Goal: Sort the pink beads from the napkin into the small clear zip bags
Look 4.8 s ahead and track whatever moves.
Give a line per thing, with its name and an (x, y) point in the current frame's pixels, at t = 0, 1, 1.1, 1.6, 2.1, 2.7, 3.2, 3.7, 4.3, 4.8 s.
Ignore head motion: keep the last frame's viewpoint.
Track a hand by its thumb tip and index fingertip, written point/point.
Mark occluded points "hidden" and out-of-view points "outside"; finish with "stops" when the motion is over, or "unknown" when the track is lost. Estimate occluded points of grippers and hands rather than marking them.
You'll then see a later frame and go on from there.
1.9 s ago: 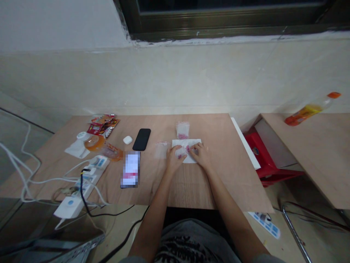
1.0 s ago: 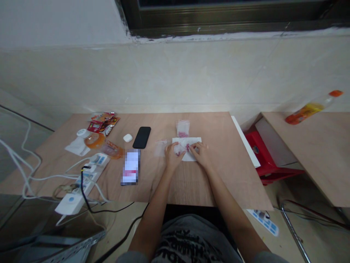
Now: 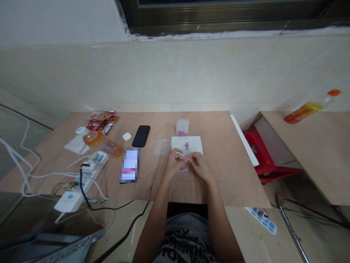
small clear zip bag: (184, 164) (189, 160) (189, 160) (188, 161) (185, 150) (181, 127) stops
left hand: (190, 159)/(183, 154) (183, 155)/(181, 146) (184, 154)/(181, 146) (188, 156)/(180, 149) (176, 147)/(169, 143) (172, 149)/(171, 148) (173, 149)/(171, 148) (169, 148)/(168, 147) (168, 140)/(153, 136) (168, 143)/(156, 137)
right hand: (189, 159)/(188, 161) (198, 154)/(197, 156) (197, 154)/(197, 157) (193, 156)/(193, 159) (190, 149)/(190, 151) (182, 122)/(184, 124) (188, 122)/(189, 119) (194, 145)/(194, 145) stops

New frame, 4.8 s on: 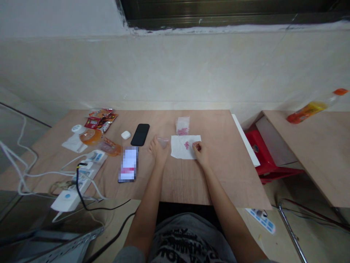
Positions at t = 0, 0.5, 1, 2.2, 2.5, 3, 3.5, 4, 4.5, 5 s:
small clear zip bag: (163, 145) (179, 146) (180, 148) stops
left hand: (167, 142)/(156, 135) (183, 152)/(179, 139) (184, 154)/(179, 139) (184, 155)/(180, 140) stops
right hand: (193, 145)/(193, 146) (187, 149)/(189, 149) (187, 149)/(189, 149) (189, 148)/(189, 147) (189, 148)/(189, 149) (187, 149)/(187, 148) (188, 147)/(188, 147) (188, 148)/(188, 149) (188, 149)/(188, 149) (187, 149)/(185, 148)

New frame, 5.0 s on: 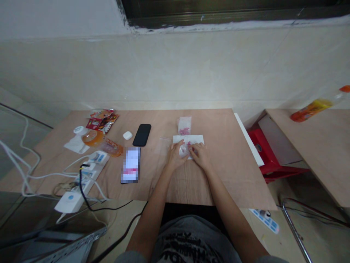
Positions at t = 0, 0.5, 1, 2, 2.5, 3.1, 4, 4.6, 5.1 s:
small clear zip bag: (183, 150) (182, 149) (182, 149) (182, 149) (182, 149) (182, 149) (182, 150) (187, 159) (188, 162)

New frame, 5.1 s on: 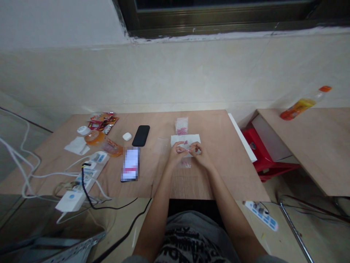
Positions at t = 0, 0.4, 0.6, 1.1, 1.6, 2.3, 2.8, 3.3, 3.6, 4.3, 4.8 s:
small clear zip bag: (185, 159) (187, 160) (186, 160) (187, 160) (187, 156) (182, 123) stops
small clear zip bag: (164, 146) (164, 146) (164, 146) (164, 146) (164, 146) (164, 146) (164, 146) (164, 146) (164, 144) (170, 142) (179, 145)
left hand: (190, 151)/(184, 143) (189, 152)/(181, 143) (187, 152)/(180, 141) (184, 152)/(177, 141) (183, 149)/(178, 139) (171, 145)/(170, 145) (171, 145)/(170, 145) (172, 146)/(172, 145) (170, 143)/(164, 139) (175, 142)/(169, 136) (183, 149)/(180, 140)
right hand: (189, 150)/(190, 148) (191, 151)/(192, 150) (191, 151)/(194, 150) (192, 151)/(194, 150) (192, 150)/(194, 143) (184, 119)/(189, 113) (187, 122)/(190, 113) (194, 140)/(194, 138) (191, 140)/(192, 140) (191, 141)/(190, 141) (187, 144)/(188, 143)

